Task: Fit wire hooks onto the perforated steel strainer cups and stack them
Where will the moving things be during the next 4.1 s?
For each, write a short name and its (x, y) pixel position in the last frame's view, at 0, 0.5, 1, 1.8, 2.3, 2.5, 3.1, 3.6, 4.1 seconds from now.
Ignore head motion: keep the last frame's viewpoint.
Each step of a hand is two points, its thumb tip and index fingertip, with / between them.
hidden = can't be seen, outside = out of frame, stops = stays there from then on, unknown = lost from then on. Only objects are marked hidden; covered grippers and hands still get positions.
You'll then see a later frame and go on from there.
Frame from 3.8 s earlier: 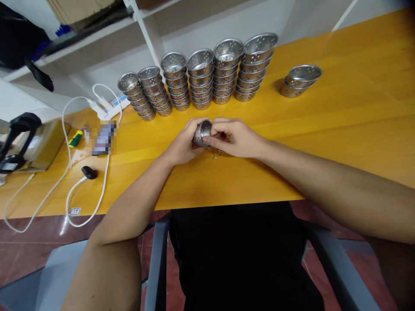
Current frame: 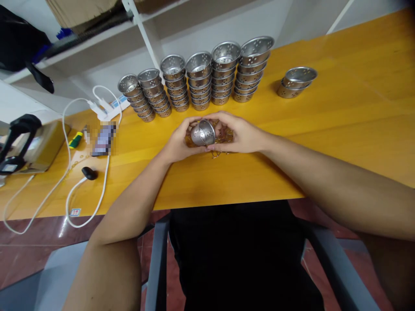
perforated steel strainer cup: (204, 133) (220, 110) (266, 89) (308, 70) (296, 71) (284, 72) stops
short stack of steel strainer cups: (296, 82) (296, 82) (296, 82) (296, 82) (281, 88) (271, 90) (273, 86) stops
left hand: (210, 153)/(204, 121) (208, 149)/(203, 121) (206, 143)/(206, 128) (206, 142)/(206, 130) (205, 143)/(205, 131) stops
right hand: (208, 153)/(199, 122) (216, 129)/(215, 97) unknown

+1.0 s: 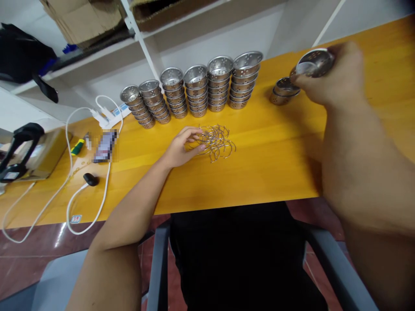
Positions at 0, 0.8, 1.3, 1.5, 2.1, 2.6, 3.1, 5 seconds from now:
perforated steel strainer cup: (257, 99) (296, 81) (285, 81) (274, 82) stops
short stack of steel strainer cups: (284, 91) (284, 91) (272, 97) (263, 98) stops

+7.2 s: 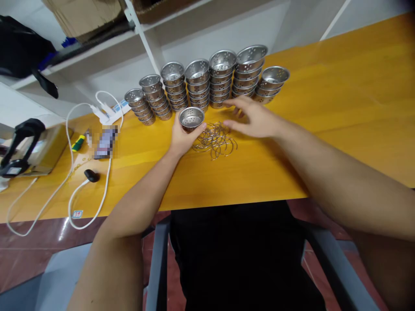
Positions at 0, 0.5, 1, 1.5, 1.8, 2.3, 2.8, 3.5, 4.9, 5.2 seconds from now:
perforated steel strainer cup: (191, 119) (197, 128) (195, 126) (195, 126) (193, 124) (192, 122) (191, 127) (194, 125) stops
curved wire hook: hidden (215, 135) (220, 131) (226, 122) (227, 114) (239, 109) (239, 109) (232, 105) (204, 116) (204, 118)
left hand: (207, 126)/(193, 113) (211, 132)/(201, 122) (208, 139)/(194, 114) (211, 136)/(195, 116) (210, 133)/(193, 113) (206, 132)/(191, 111) (209, 134)/(191, 117) (208, 136)/(195, 113) (207, 138)/(194, 115) (210, 139)/(196, 119)
right hand: (223, 124)/(220, 105) (216, 135)/(215, 135) (217, 129)/(219, 129) (219, 120)/(222, 120) (222, 116)/(222, 114) (233, 101)/(229, 101) (232, 103)/(230, 102) (226, 103)/(227, 103) (195, 119)/(202, 119) (195, 121)/(203, 122)

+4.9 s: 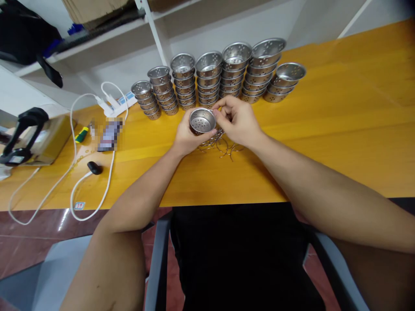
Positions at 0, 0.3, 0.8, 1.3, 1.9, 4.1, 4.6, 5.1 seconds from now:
perforated steel strainer cup: (202, 122) (202, 123) (205, 125) (200, 125) (201, 125) (340, 71) (327, 87) (327, 87)
curved wire hook: (213, 111) (212, 113) (211, 117) (207, 122) (203, 126) hidden hidden hidden
left hand: (214, 134)/(202, 110) (218, 135)/(203, 114) (221, 141)/(206, 112) (211, 135)/(207, 117) (215, 137)/(207, 117) (212, 132)/(202, 105) stops
right hand: (204, 114)/(210, 114) (204, 116)/(211, 117) (202, 117)/(210, 117) (205, 129)/(210, 125) (200, 130)/(211, 126) (325, 94)/(364, 61) (317, 91)/(344, 55) (273, 91)/(282, 76)

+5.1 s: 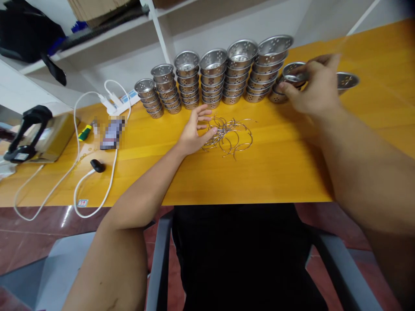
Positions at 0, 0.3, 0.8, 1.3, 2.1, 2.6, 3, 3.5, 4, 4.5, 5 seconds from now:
perforated steel strainer cup: (296, 73) (297, 74) (292, 53) (210, 120) (205, 118) (203, 117) (204, 116) (204, 118) (203, 120) (203, 120) (209, 123)
curved wire hook: hidden hidden hidden hidden (220, 136) (232, 113) (236, 111) (237, 110) (237, 110) (214, 112) (212, 117)
left hand: (214, 131)/(206, 104) (214, 131)/(207, 106) (218, 134)/(206, 102) (218, 134)/(209, 108) (214, 131)/(204, 110) (213, 130)/(201, 107) (215, 129)/(201, 104) (218, 127)/(203, 100) (217, 128)/(204, 103) (218, 134)/(205, 106) (222, 140)/(209, 108)
right hand: (278, 89)/(287, 74) (277, 91)/(298, 65) (263, 84)/(315, 6) (217, 143)/(212, 102) (220, 139)/(221, 139) (227, 114)/(230, 112) (228, 113)/(233, 110) (231, 109)/(235, 109) (231, 109)/(236, 109) (205, 115)/(214, 115) (203, 116)/(210, 114)

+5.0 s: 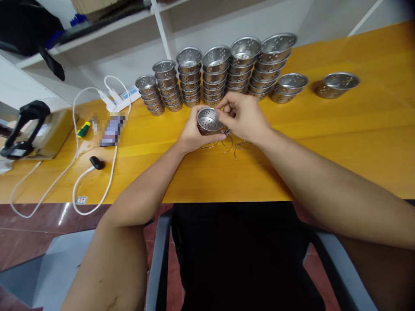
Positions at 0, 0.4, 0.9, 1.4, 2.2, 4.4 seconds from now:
perforated steel strainer cup: (210, 121) (211, 121) (211, 122) (205, 120) (207, 121) (352, 66)
curved wire hook: (213, 115) (213, 115) (214, 116) (211, 115) (207, 122) hidden
left hand: (223, 139)/(210, 106) (223, 140)/(210, 107) (222, 140)/(210, 106) (214, 129)/(209, 112) (218, 135)/(211, 111) (218, 128)/(211, 103)
right hand: (205, 113)/(211, 111) (206, 114)/(213, 114) (205, 114)/(214, 113) (207, 116)/(211, 116) (208, 127)/(217, 121) (308, 88)/(374, 46)

